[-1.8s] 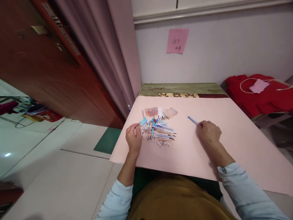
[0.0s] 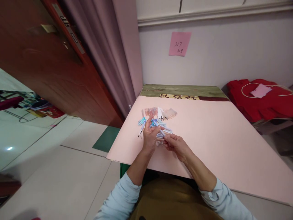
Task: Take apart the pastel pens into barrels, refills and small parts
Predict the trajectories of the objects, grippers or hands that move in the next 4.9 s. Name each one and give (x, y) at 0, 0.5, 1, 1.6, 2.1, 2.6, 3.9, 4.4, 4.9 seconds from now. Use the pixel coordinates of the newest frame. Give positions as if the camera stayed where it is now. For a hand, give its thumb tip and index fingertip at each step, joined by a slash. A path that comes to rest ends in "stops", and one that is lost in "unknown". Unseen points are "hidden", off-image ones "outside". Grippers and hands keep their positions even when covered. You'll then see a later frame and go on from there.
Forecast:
pale blue pen barrel: (163, 134) (163, 129) (173, 127) (185, 122) (170, 123) (171, 126) stops
white pen refill with dark tip: hidden hidden hidden (178, 125) (173, 148) (184, 167) hidden hidden hidden
left hand: (161, 126)/(152, 117) (158, 121)/(151, 115) (160, 121)/(153, 114) (155, 125)/(147, 117) (155, 125)/(147, 118) (154, 126)/(146, 119) (135, 128)/(133, 124) (131, 129)/(130, 125) (131, 129)/(131, 126)
right hand: (164, 137)/(165, 140) (163, 132)/(167, 134) (171, 127)/(172, 129) (182, 121)/(182, 122) (175, 125)/(174, 123) (183, 168)/(179, 158) (160, 136)/(159, 135) (139, 144)/(139, 136) (138, 148)/(138, 142)

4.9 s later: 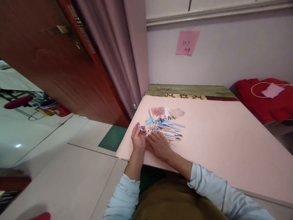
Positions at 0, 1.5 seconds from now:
right hand: (147, 145)/(147, 140) (187, 146)/(183, 140)

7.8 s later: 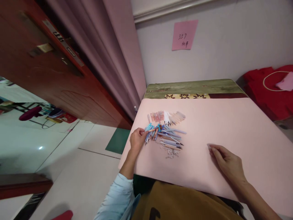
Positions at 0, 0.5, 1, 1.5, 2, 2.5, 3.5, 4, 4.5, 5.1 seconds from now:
left hand: (148, 132)/(145, 133) (148, 130)/(149, 129) (150, 125)/(151, 124) (146, 143)/(147, 143) (151, 145)/(151, 146) (159, 148)/(159, 146) (148, 142)/(147, 140) (144, 140)/(145, 138) (144, 140)/(144, 138) (157, 140)/(157, 137)
right hand: (213, 150)/(211, 147) (212, 149)/(210, 146) (212, 149)/(210, 146) (212, 149)/(211, 146) (213, 150)/(211, 147) (213, 151)/(211, 149) (212, 151)/(210, 148) (207, 141)/(204, 140) (180, 143)/(183, 144) (192, 137)/(192, 139)

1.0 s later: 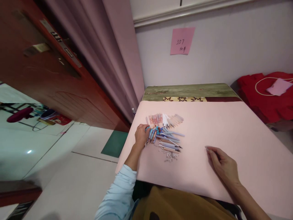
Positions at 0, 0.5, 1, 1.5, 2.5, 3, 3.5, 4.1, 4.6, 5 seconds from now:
left hand: (149, 128)/(149, 127) (145, 146)/(145, 147) (149, 149)/(149, 150) (158, 152)/(158, 150) (146, 145)/(146, 143) (142, 143)/(143, 141) (143, 144)/(142, 141) (155, 143)/(156, 140) (157, 145)/(158, 142) (159, 146)/(160, 142)
right hand: (210, 152)/(208, 149) (211, 152)/(209, 149) (211, 153)/(210, 150) (211, 155)/(209, 152) (210, 154)/(208, 151) (206, 144)/(203, 143) (179, 146)/(181, 147) (191, 140)/(190, 142) (188, 142)/(189, 144) (182, 142)/(180, 139)

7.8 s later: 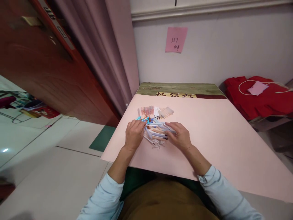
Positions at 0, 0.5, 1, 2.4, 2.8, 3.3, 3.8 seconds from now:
left hand: (146, 125)/(147, 125) (137, 130)/(139, 130) (140, 135)/(143, 132) (148, 139)/(151, 132) (149, 125)/(151, 121) (148, 122)/(151, 121) (147, 122)/(150, 121)
right hand: (168, 130)/(166, 124) (171, 122)/(171, 116) (171, 129)/(170, 129) (174, 134)/(176, 135) (175, 133)/(174, 131) (172, 123)/(170, 121) (169, 122)/(167, 122)

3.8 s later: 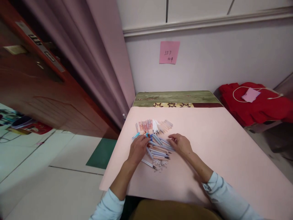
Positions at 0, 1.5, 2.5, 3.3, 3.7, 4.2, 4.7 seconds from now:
pale lavender pen barrel: (167, 143) (170, 147) (171, 147) (168, 134) (166, 134) (166, 143) (170, 145)
left hand: (148, 141)/(152, 141) (146, 144)/(150, 142) (147, 144)/(150, 143) (152, 143)/(155, 139) (140, 150)/(143, 147) (145, 163)/(146, 156) (147, 160)/(150, 150)
right hand: (170, 139)/(169, 138) (182, 141)/(188, 134) (176, 152)/(176, 147) (177, 136)/(175, 134) (172, 134)/(172, 134) (171, 143)/(171, 143) (177, 142)/(175, 140)

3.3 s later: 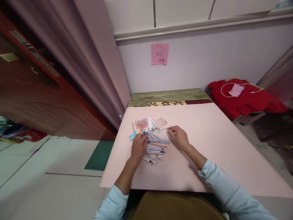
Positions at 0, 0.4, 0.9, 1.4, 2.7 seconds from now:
pale lavender pen barrel: (163, 130) (161, 131) (161, 139) (164, 141) (164, 141)
left hand: (147, 140)/(150, 136) (136, 147)/(139, 144) (142, 159)/(143, 152) (143, 156)/(146, 147) (143, 156)/(143, 148)
right hand: (170, 132)/(169, 130) (166, 131)/(166, 130) (165, 139)/(165, 138) (171, 137)/(169, 136) (170, 138)/(168, 137)

